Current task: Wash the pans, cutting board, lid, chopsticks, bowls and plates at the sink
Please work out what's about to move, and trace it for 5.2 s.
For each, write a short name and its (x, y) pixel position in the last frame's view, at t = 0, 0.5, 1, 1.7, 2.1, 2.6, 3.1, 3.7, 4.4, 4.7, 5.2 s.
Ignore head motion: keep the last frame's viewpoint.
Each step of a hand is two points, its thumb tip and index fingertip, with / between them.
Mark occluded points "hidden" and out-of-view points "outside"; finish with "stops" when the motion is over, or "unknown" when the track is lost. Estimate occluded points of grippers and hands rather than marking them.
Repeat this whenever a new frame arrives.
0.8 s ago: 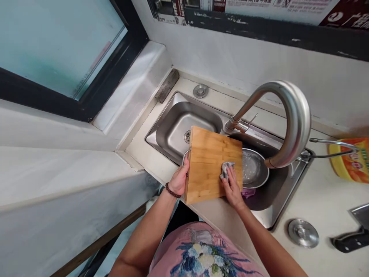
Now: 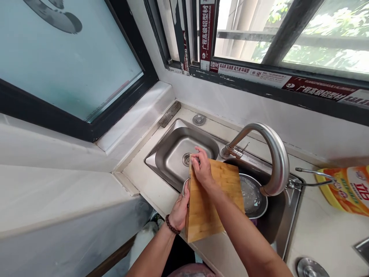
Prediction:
wooden cutting board: (212, 200) (212, 198) (214, 195) (214, 212) (209, 204) (209, 204) (200, 206) (194, 205) (194, 210) (201, 216) (204, 218)
gray scouring cloth: (195, 156) (214, 160) (211, 157) (206, 151) (209, 158) (249, 199) (234, 185) (242, 198) (244, 192) (221, 205) (231, 178)
left hand: (187, 187)/(192, 179) (187, 186)/(191, 178) (196, 197)/(196, 176) (209, 211)/(208, 178) (203, 207)/(202, 179) (195, 210)/(194, 197) (182, 220)/(180, 198) (169, 222)/(168, 197) (171, 226)/(170, 203) (177, 226)/(178, 203) (177, 226)/(177, 203)
right hand: (194, 160)/(192, 158) (213, 165)/(212, 158) unknown

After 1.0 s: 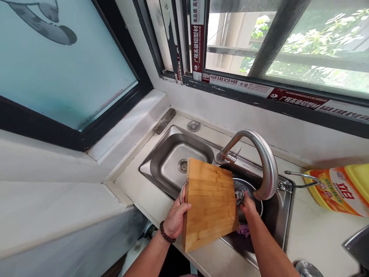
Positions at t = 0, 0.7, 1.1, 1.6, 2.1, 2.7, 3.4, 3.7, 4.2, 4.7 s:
wooden cutting board: (210, 203) (211, 221) (205, 213) (205, 212) (197, 215) (190, 214) (191, 220) (197, 226) (201, 228) (204, 229)
gray scouring cloth: (206, 164) (200, 158) (204, 165) (245, 204) (229, 191) (238, 204) (239, 198) (218, 213) (226, 183) (242, 197)
left hand: (192, 206)/(191, 184) (205, 221)/(203, 185) (199, 216)/(198, 187) (191, 221)/(190, 206) (178, 232)/(176, 208) (165, 235)/(164, 207) (167, 239)/(165, 215) (173, 240)/(174, 214) (173, 239)/(173, 214) (173, 230)/(174, 207)

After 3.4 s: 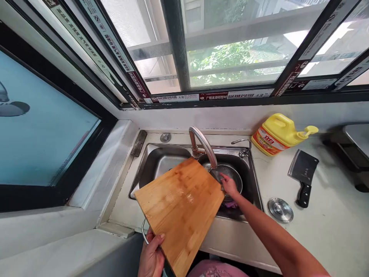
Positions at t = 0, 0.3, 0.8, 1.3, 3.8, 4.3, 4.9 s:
wooden cutting board: (181, 211) (187, 212) (191, 213) (192, 211) (189, 212) (181, 210) (176, 210)
gray scouring cloth: (220, 178) (202, 195) (206, 171) (221, 177) (211, 175) (217, 179) (225, 186)
left hand: (165, 233)/(160, 218) (169, 230)/(167, 213) (170, 231)/(167, 214) (167, 224)/(165, 208) (161, 227)/(158, 211) (158, 231)/(154, 212) (159, 234)/(152, 215)
right hand: (220, 178)/(217, 174) (203, 195)/(198, 189) (206, 175)/(202, 171) (217, 174)/(216, 175) (212, 175)/(210, 174) unknown

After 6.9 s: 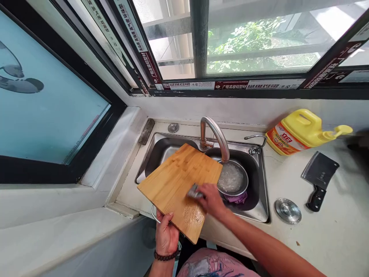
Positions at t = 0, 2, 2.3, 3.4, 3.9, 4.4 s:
wooden cutting board: (182, 187) (187, 197) (201, 203) (207, 198) (206, 187) (228, 183)
left hand: (173, 212)/(162, 198) (162, 213)/(162, 196) (175, 212)/(175, 199) (186, 200)/(187, 192) (176, 190)/(178, 183) (195, 166)/(199, 169)
right hand: (196, 197)/(197, 196) (220, 179)/(220, 184) (225, 154)/(221, 150) unknown

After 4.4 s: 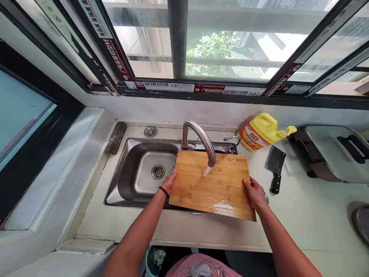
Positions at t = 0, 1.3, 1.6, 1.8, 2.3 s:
wooden cutting board: (211, 184) (173, 206) (173, 206) (170, 203) (169, 208)
left hand: (178, 172)/(182, 173) (150, 219)/(148, 201) (151, 222)/(147, 201) (155, 228)/(145, 201) (146, 225)/(135, 202)

